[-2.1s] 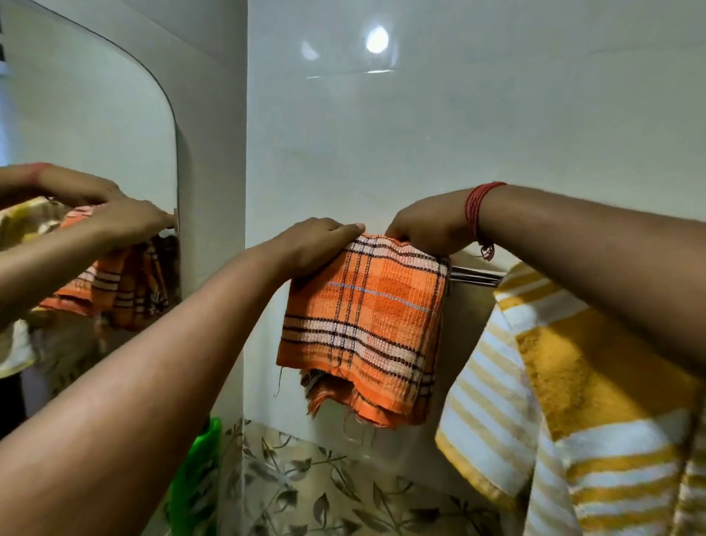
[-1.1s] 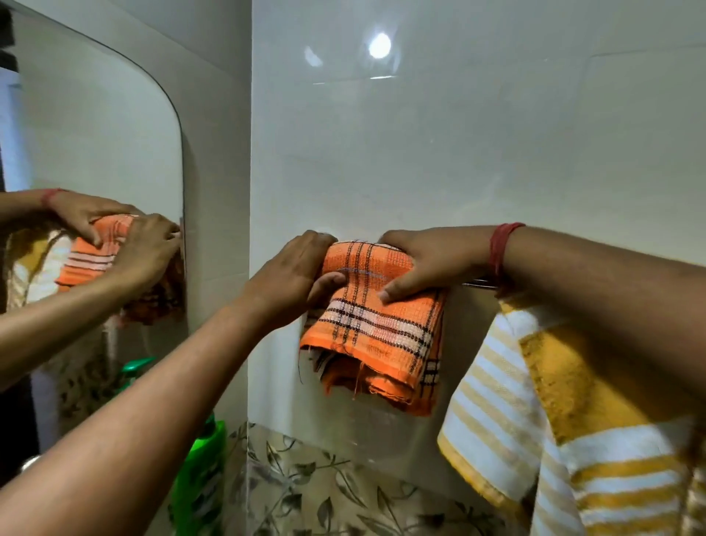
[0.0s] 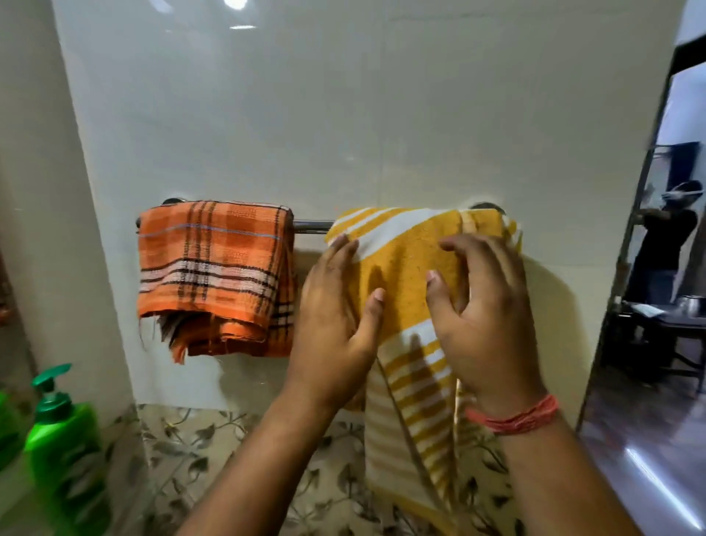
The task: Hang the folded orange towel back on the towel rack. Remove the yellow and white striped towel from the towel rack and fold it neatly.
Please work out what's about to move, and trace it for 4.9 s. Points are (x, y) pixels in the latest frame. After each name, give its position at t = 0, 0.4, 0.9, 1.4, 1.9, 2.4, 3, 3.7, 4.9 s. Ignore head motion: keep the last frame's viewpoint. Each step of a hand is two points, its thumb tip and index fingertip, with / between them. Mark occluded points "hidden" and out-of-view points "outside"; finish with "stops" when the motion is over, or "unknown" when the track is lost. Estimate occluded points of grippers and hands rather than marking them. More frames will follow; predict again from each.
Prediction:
yellow and white striped towel: (410, 320) (414, 321) (397, 311) (373, 346) (373, 416) outside outside outside outside
left hand: (377, 289)/(353, 241) (404, 281)/(363, 261) (401, 348)/(417, 341) (394, 426)/(363, 398) outside unknown
right hand: (436, 271)/(442, 245) (445, 293)/(486, 265) (427, 370)/(405, 345) (386, 505)/(351, 475) (390, 473)/(393, 488) unknown

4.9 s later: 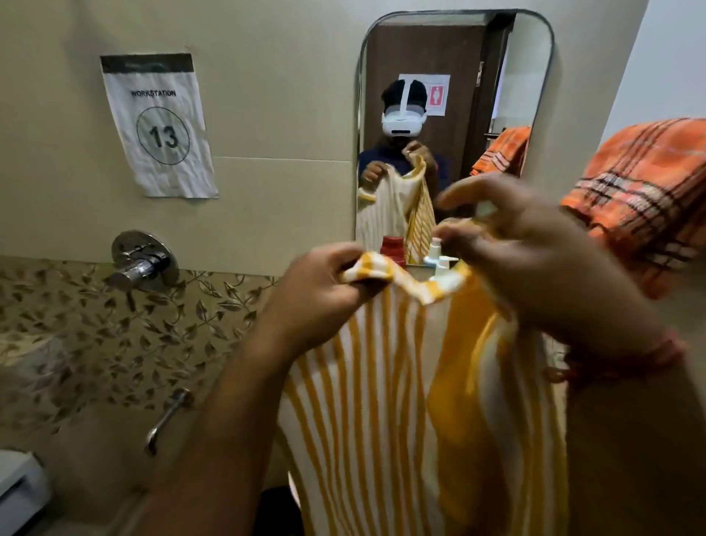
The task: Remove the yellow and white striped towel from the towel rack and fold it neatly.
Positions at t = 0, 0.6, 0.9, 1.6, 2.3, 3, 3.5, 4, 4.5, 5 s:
yellow and white striped towel: (425, 403) (424, 339) (415, 336) (408, 335) (429, 346) (386, 355) (379, 336) (372, 319) (379, 337) (346, 325)
left hand: (383, 276)/(383, 282) (325, 213)/(335, 205) (331, 178)/(332, 164) (314, 180)/(333, 178) (360, 275)/(361, 258) (408, 223)/(398, 221) (362, 208)/(356, 168) (340, 182)/(336, 198) (393, 228)/(393, 238) (385, 182)/(385, 199)
right hand: (430, 222)/(432, 201) (453, 203)/(439, 213) (468, 199)/(452, 201) (434, 220)/(425, 231) (422, 230)/(417, 234) (372, 253)/(382, 235) (398, 227)/(387, 218) (411, 242)/(408, 248) (394, 228)/(386, 242) (379, 237)/(370, 224)

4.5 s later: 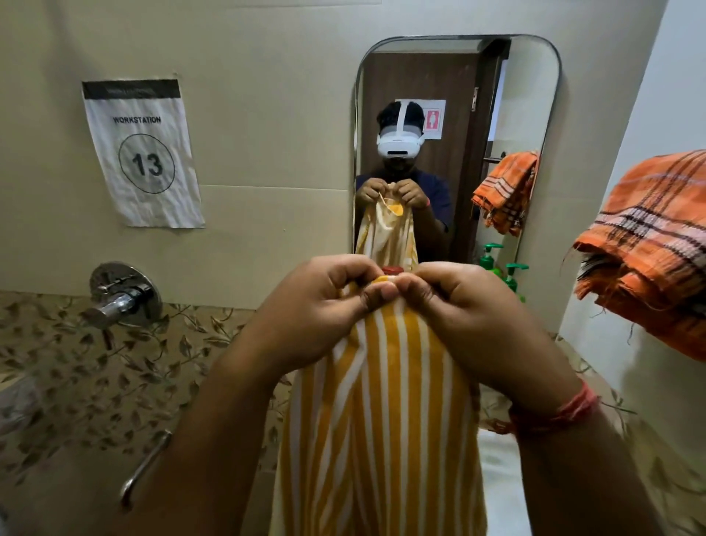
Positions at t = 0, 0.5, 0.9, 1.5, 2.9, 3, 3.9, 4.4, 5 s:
yellow and white striped towel: (381, 420) (338, 409) (333, 411) (352, 443) (361, 452) (357, 435) (369, 436) (363, 415) (340, 453)
left hand: (395, 282)/(396, 292) (385, 230)/(386, 250) (371, 239)/(375, 257) (390, 326)/(397, 312) (378, 309)/(381, 324) (333, 278)/(342, 291) (313, 275)/(313, 255) (311, 277)/(320, 291) (334, 262)/(359, 285)
right hand: (397, 280)/(388, 296) (379, 292)/(367, 274) (372, 321)/(359, 309) (369, 278)/(362, 301) (376, 298)/(375, 321) (381, 320)/(388, 342) (431, 328)/(428, 355) (443, 323)/(442, 352) (356, 349)/(351, 346)

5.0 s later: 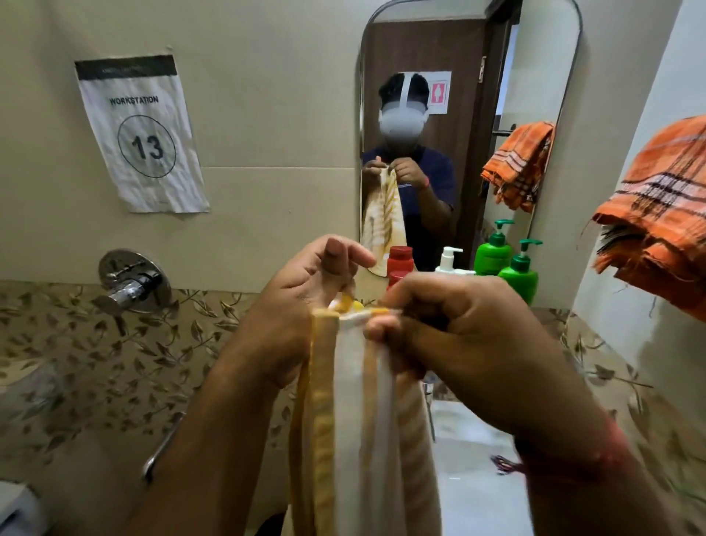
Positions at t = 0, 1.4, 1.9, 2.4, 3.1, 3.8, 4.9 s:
yellow and white striped towel: (362, 431) (378, 430) (375, 427) (367, 432) (344, 444) (381, 466) (334, 480)
left hand: (349, 237)/(374, 262) (371, 292)/(374, 276) (361, 298)/(366, 280) (345, 279)/(349, 271) (349, 276)/(349, 264) (367, 293)/(373, 273) (243, 242)/(246, 239)
right hand: (376, 326)/(368, 324) (399, 272)/(403, 290) (428, 274)/(404, 287) (369, 292)/(371, 306) (351, 290)/(356, 286) (380, 292)/(395, 303) (358, 444)/(350, 455)

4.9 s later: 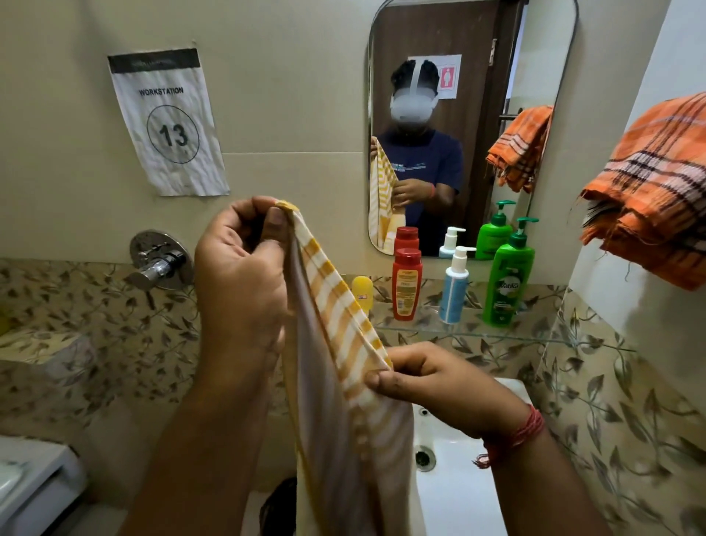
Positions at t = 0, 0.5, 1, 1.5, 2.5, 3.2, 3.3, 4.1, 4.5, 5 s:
yellow and white striped towel: (347, 392) (303, 465) (256, 489) (272, 450) (359, 413) (412, 428) (401, 417) (382, 391) (368, 398) (365, 407)
left hand: (275, 207)/(279, 204) (293, 264)/(297, 259) (243, 273)/(242, 266) (118, 248)/(110, 245) (310, 247)/(301, 237) (380, 309)/(397, 307) (352, 284)/(367, 282) (291, 258)/(307, 244) (281, 253)/(295, 241) (354, 289)/(377, 279)
right hand: (367, 372)/(360, 386) (300, 339)/(301, 331) (254, 359)/(259, 379) (309, 376)/(339, 399) (400, 332)/(403, 321) (408, 337)/(423, 321) (424, 346)/(435, 333) (444, 332)/(446, 335) (449, 358)/(457, 378) (368, 306)/(379, 300)

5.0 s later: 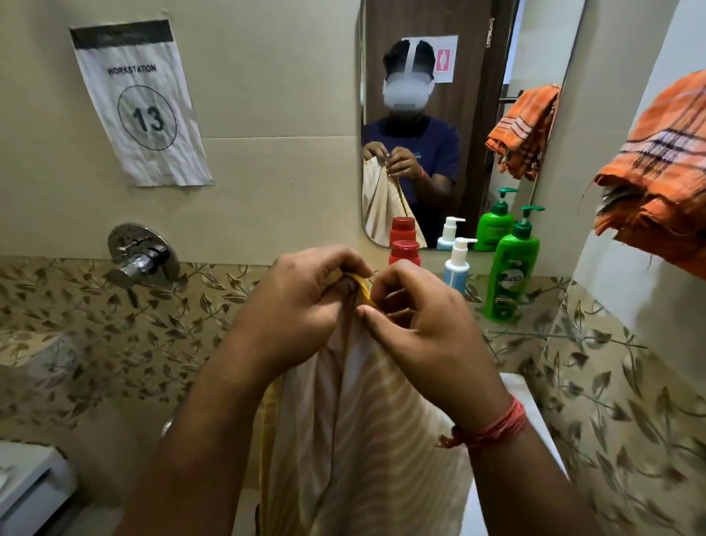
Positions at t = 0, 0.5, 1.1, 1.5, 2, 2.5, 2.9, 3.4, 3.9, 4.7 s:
yellow and white striped towel: (359, 425) (346, 407) (377, 430) (396, 429) (364, 400) (368, 414) (363, 416) (369, 401) (430, 424) (326, 465)
left hand: (345, 289)/(371, 277) (288, 258)/(305, 244) (396, 320)/(409, 289) (364, 289)/(377, 285) (285, 240)/(290, 230) (272, 248)/(280, 240) (276, 252)/(284, 247) (280, 254)/(288, 247) (305, 255)/(322, 273) (351, 325)/(353, 298)
right hand: (360, 308)/(374, 302) (382, 336)/(393, 339) (393, 311)/(385, 297) (416, 351)/(426, 347) (479, 398)/(497, 409) (486, 395)/(516, 412) (464, 390)/(467, 392) (510, 314)/(498, 323) unknown

